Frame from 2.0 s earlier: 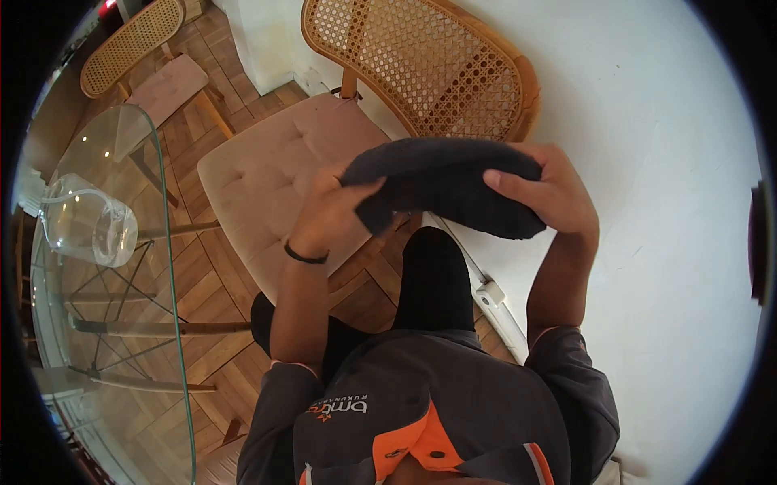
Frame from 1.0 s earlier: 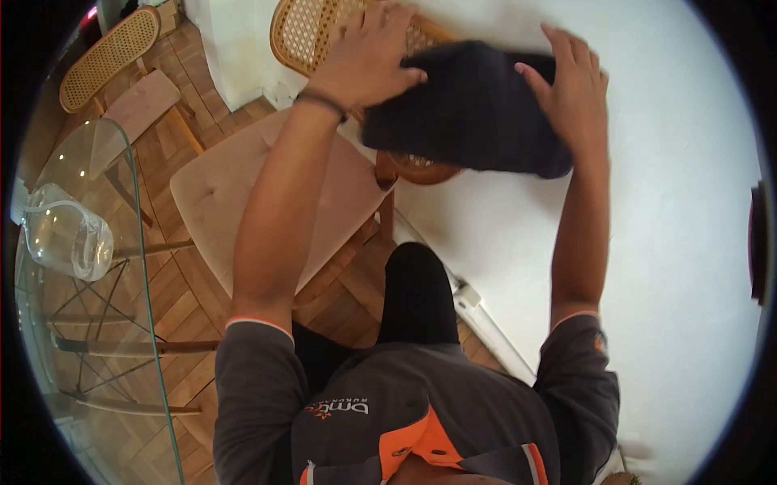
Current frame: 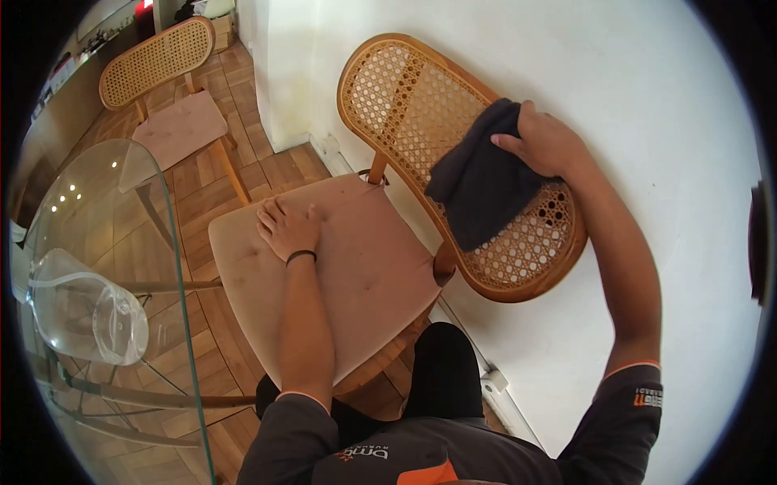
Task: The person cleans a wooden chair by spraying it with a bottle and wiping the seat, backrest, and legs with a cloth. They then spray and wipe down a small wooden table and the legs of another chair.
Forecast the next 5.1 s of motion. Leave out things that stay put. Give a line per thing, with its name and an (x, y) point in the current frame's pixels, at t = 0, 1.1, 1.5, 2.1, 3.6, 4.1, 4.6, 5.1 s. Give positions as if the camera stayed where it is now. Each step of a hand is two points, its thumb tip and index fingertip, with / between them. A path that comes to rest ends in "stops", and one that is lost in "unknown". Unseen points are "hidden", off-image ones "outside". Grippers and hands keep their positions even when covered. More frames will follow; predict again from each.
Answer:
dark grey cleaning cloth: (486, 176) (359, 118) (375, 85) (393, 140) (474, 276) (509, 250) (524, 236) (459, 300)
left hand: (310, 207)/(275, 198) (247, 213)/(211, 221) (247, 213)/(211, 222) (248, 213)/(212, 222) (247, 210)/(217, 223) (249, 214)/(219, 222) (250, 214)/(219, 221) (254, 210)/(219, 218)
right hand: (499, 138)/(529, 121) (351, 127)/(335, 114) (374, 74)/(384, 46) (398, 134)/(390, 119) (473, 291)/(467, 276) (553, 234)/(587, 211) (565, 231)/(591, 219) (466, 276)/(481, 252)

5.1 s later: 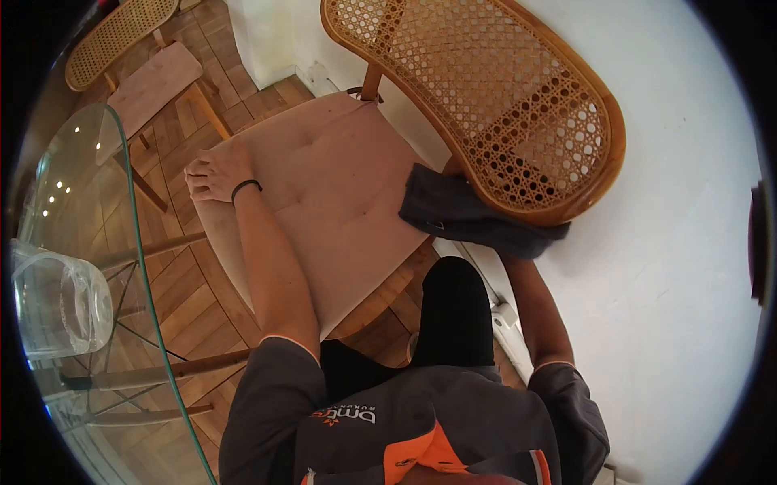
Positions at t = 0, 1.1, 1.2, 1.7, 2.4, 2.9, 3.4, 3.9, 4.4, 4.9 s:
dark grey cleaning cloth: (474, 216) (400, 97) (382, 82) outside (468, 24) (595, 192) (612, 184) (530, 178) (503, 169) (484, 186)
left hand: (236, 140)/(198, 156) (235, 145)/(200, 156) (234, 145)/(199, 156) (231, 145)/(195, 155) (231, 142)/(198, 157) (233, 138)/(200, 157) (234, 123)/(195, 143) (547, 165)/(528, 103) (547, 205)/(532, 173) (556, 207)/(537, 192)
right hand: (479, 189)/(497, 161) (396, 123)/(389, 106) (374, 90)/(362, 69) outside (485, 3)/(504, 22) (660, 201)/(643, 182) (601, 139)/(601, 128) (556, 170)/(536, 150) (525, 140)/(526, 99) (520, 134)/(504, 118)

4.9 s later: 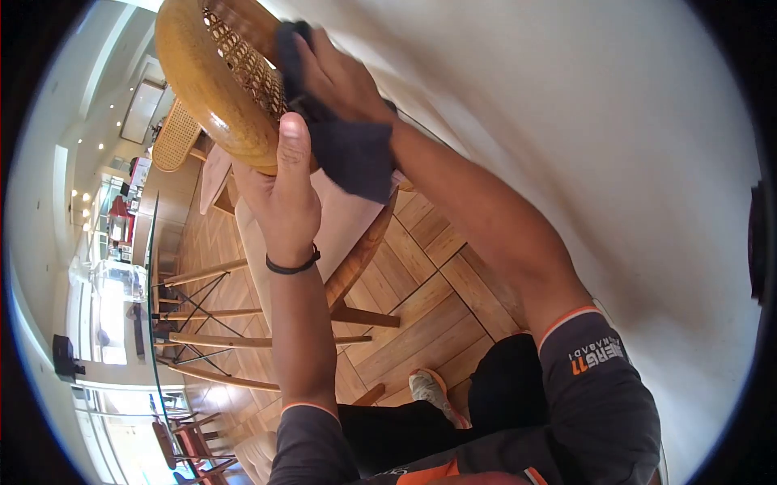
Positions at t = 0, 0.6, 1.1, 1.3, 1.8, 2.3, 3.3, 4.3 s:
dark grey cleaning cloth: (340, 133) (442, 136) (465, 217) (471, 212) (476, 231) (444, 198) (464, 202) (370, 267)
left hand: (286, 115)/(282, 114) (283, 118)/(267, 99) (266, 129)/(234, 102) (268, 128)/(254, 109) (292, 155)/(277, 112) (329, 169)/(287, 100) (245, 156)/(234, 139) (372, 313)/(363, 270)
right hand: (291, 58)/(306, 51) (469, 89)/(440, 92) (469, 187)/(466, 181) (464, 185)/(463, 181) (489, 210)/(489, 209) (434, 179)/(440, 176) (442, 152)/(436, 157) (389, 300)/(393, 255)

